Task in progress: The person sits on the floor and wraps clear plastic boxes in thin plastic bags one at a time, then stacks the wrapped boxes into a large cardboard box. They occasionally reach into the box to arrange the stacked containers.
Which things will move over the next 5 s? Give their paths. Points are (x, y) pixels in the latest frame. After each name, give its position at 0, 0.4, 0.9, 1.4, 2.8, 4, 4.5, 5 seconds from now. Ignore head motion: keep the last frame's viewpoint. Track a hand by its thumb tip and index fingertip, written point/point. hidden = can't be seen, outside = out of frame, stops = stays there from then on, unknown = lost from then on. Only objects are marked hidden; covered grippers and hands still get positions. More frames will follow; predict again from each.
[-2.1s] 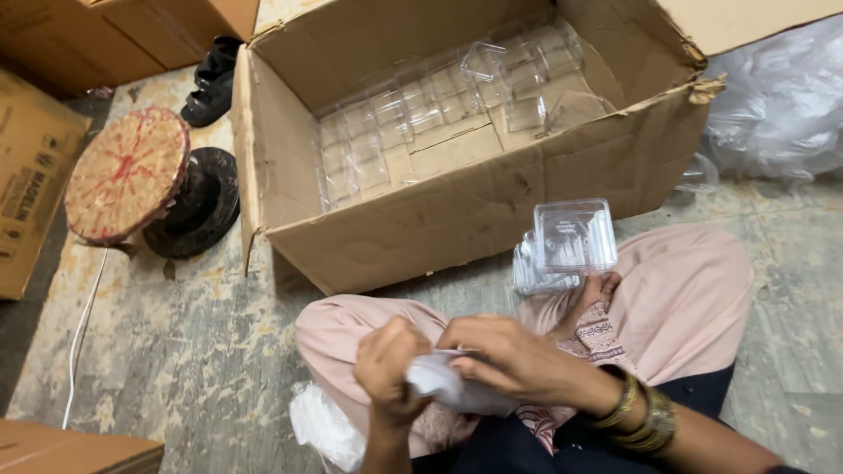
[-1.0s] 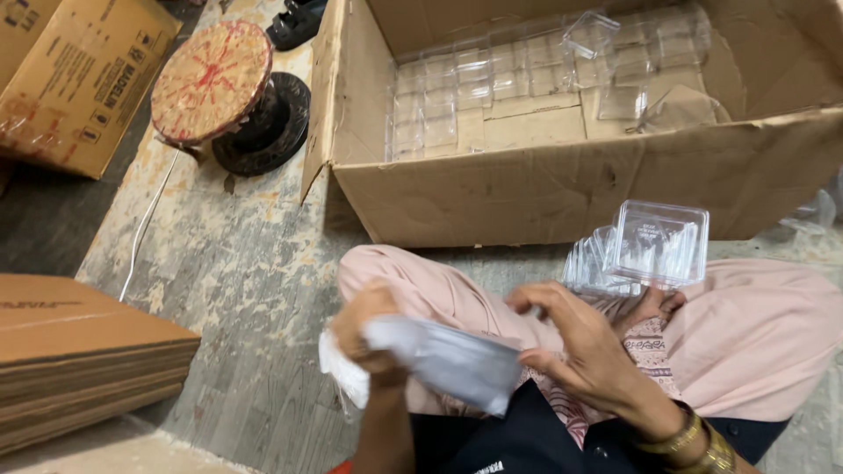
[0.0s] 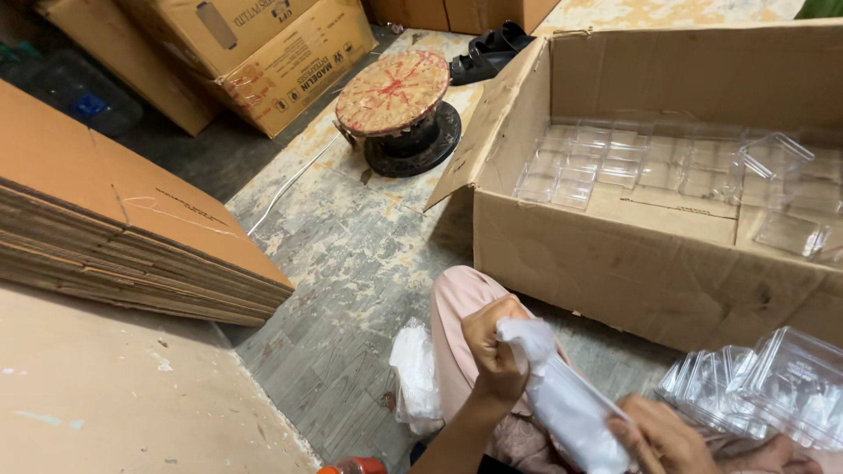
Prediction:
bunch of thin plastic bags: (566, 402) (554, 394) (553, 403) (602, 386) (624, 370) (687, 438) (701, 448) (699, 452)
left hand: (520, 321)/(520, 338) (504, 318)/(515, 335) (506, 311)/(517, 334) (605, 353)/(603, 338) (627, 347)/(634, 360) (720, 393)/(705, 392) (726, 398)/(714, 395) (726, 411)/(715, 400)
right hand: (611, 425)/(613, 414) (595, 428)/(599, 422) (602, 434)/(599, 425) (613, 400)/(618, 367) (642, 367)/(647, 370) (751, 417)/(736, 414) (764, 434)/(746, 419) (754, 444)/(759, 432)

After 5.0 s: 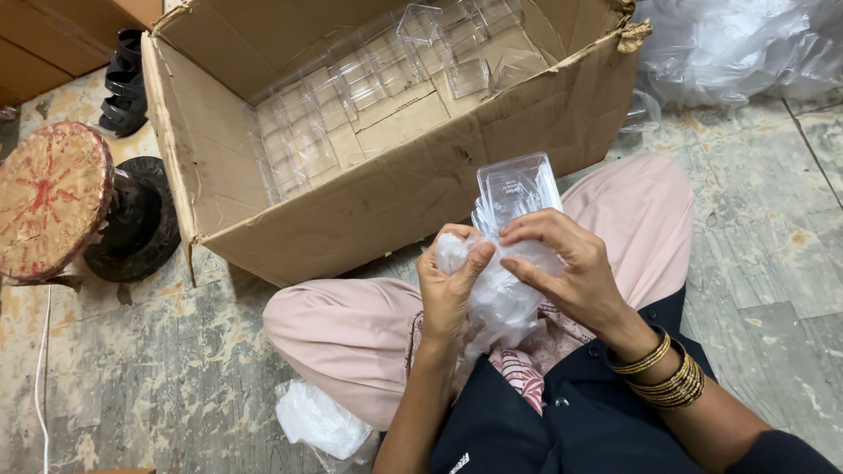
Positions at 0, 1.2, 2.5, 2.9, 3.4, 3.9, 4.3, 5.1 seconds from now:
bunch of thin plastic bags: (495, 290) (428, 231) (492, 265) (504, 291) (480, 289) (494, 265) (505, 270) (502, 273)
thin plastic bag: hidden (531, 252) (511, 234) (512, 254) (730, 84) hidden hidden hidden
clear plastic box: (518, 188) (516, 176) (511, 207) (510, 237) (715, 85) hidden hidden hidden
left hand: (489, 246)/(482, 243) (523, 194)/(502, 147) (488, 188)/(490, 188) (478, 205)/(487, 206) (461, 228)/(466, 222) (470, 216)/(471, 224) (493, 227)/(483, 233) (486, 230)/(483, 233)
right hand: (511, 256)/(510, 244) (559, 224)/(556, 197) (546, 195)/(524, 172) (551, 222)/(533, 194) (834, 29)/(814, 52) outside (506, 224)/(510, 226) (515, 227)/(512, 225)

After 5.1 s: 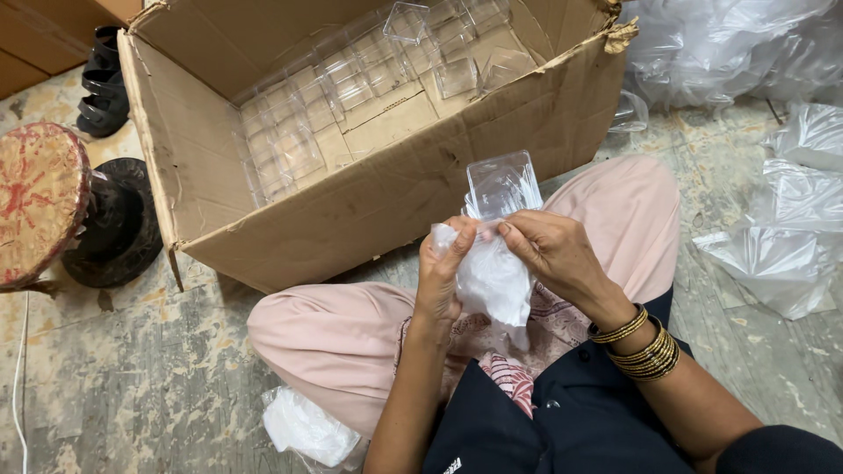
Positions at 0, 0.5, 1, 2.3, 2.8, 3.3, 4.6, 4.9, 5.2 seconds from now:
bunch of thin plastic bags: (490, 276) (507, 270) (499, 255) (477, 260) (470, 276) (479, 255) (492, 268) stops
thin plastic bag: hidden (538, 225) (509, 230) (474, 237) (707, 85) hidden hidden hidden hidden
clear plastic box: (503, 184) (503, 184) (505, 168) (492, 225) (703, 84) hidden hidden hidden hidden
left hand: (474, 234)/(471, 236) (505, 240)/(508, 228) (505, 191)/(472, 148) (471, 200)/(471, 208) (461, 205)/(470, 210) (465, 213)/(464, 217) (478, 220)/(477, 215) (480, 218)/(475, 220) (477, 220)/(474, 225)
right hand: (503, 231)/(500, 228) (565, 222)/(561, 191) (534, 211)/(532, 193) (520, 221)/(503, 199) (811, 47)/(785, 55) unknown

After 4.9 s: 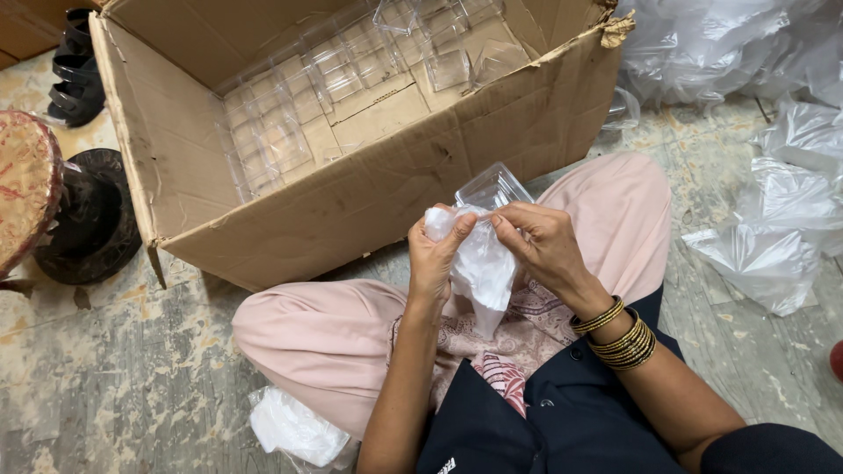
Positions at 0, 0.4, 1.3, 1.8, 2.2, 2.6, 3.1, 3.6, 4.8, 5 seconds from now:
bunch of thin plastic bags: (481, 263) (480, 264) (424, 236) (465, 257) (470, 258) (469, 266) (460, 250) (478, 248) (485, 252) (479, 259)
thin plastic bag: hidden hidden (500, 227) (477, 227) (482, 217) (467, 242) hidden hidden (707, 139) (707, 139)
clear plastic box: (494, 190) (494, 190) (496, 188) (490, 219) (490, 215) (460, 248) hidden hidden (702, 142) (702, 142)
left hand: (471, 216)/(466, 217) (468, 218)/(465, 223) (494, 207)/(471, 169) (473, 197)/(474, 189) (467, 190)/(471, 194) (486, 218)/(494, 228) (423, 199)/(447, 215) (463, 213)/(462, 216) (471, 220)/(468, 223) (466, 216)/(461, 223)
right hand: (493, 223)/(490, 218) (489, 228)/(489, 224) (530, 212)/(527, 196) (522, 208)/(515, 185) (512, 197)/(505, 190) (525, 232)/(515, 234) unknown

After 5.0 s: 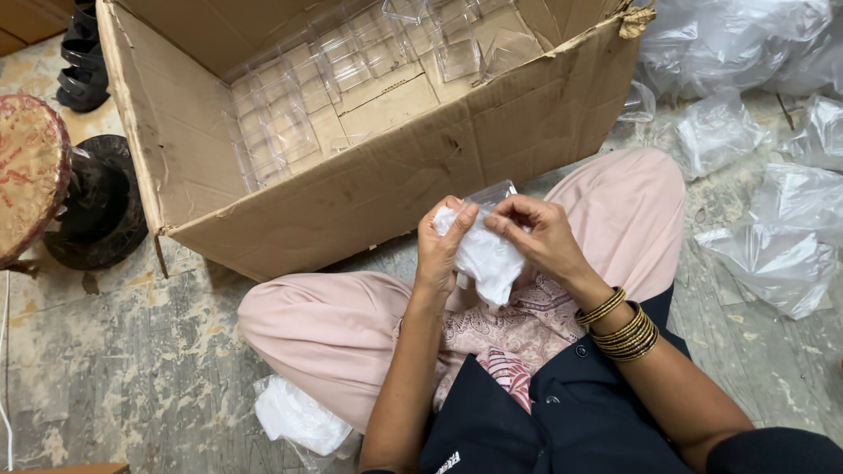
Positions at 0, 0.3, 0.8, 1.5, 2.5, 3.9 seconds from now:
bunch of thin plastic bags: (486, 253) (487, 251) (486, 297) (486, 253) (452, 253) (467, 241)
thin plastic bag: hidden hidden (532, 246) (500, 239) (451, 227) hidden
clear plastic box: (493, 196) (493, 196) (493, 196) (488, 199) (460, 215) hidden
left hand: (475, 208)/(469, 216) (477, 212)/(470, 219) (489, 244)/(492, 253) (482, 222)/(468, 174) (441, 198)/(448, 196) (428, 202)/(445, 204)
right hand: (495, 217)/(495, 217) (500, 212)/(495, 209) (548, 195)/(542, 196) (525, 217)/(517, 208) (486, 206)/(483, 195) outside/(720, 5)

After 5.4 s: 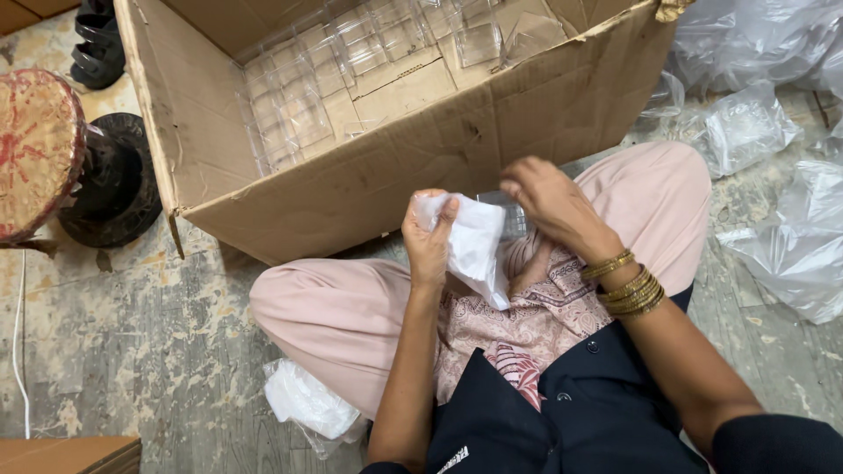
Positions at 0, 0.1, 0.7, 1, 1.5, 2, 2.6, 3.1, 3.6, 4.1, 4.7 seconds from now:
bunch of thin plastic bags: (472, 240) (477, 244) (485, 247) (486, 246) (489, 247) (489, 248) (489, 251) (498, 247) (492, 248) (491, 249) (491, 257)
left hand: (453, 203)/(446, 204) (463, 203)/(455, 211) (467, 206)/(455, 205) (471, 207)/(465, 203) (473, 205)/(469, 203) (473, 208)/(472, 204) (464, 204)/(468, 216) (484, 208)/(481, 210) (476, 205)/(470, 215) (473, 204)/(470, 218) (460, 196)/(471, 224)
right hand: (504, 189)/(507, 172) (489, 207)/(491, 177) (492, 203)/(490, 202) (491, 204)/(494, 203) (490, 210)/(495, 210) (490, 214)/(493, 213) (488, 213)/(491, 218) (512, 192)/(509, 199) (499, 207)/(494, 207) (497, 208)/(492, 203) (491, 217)/(484, 214)

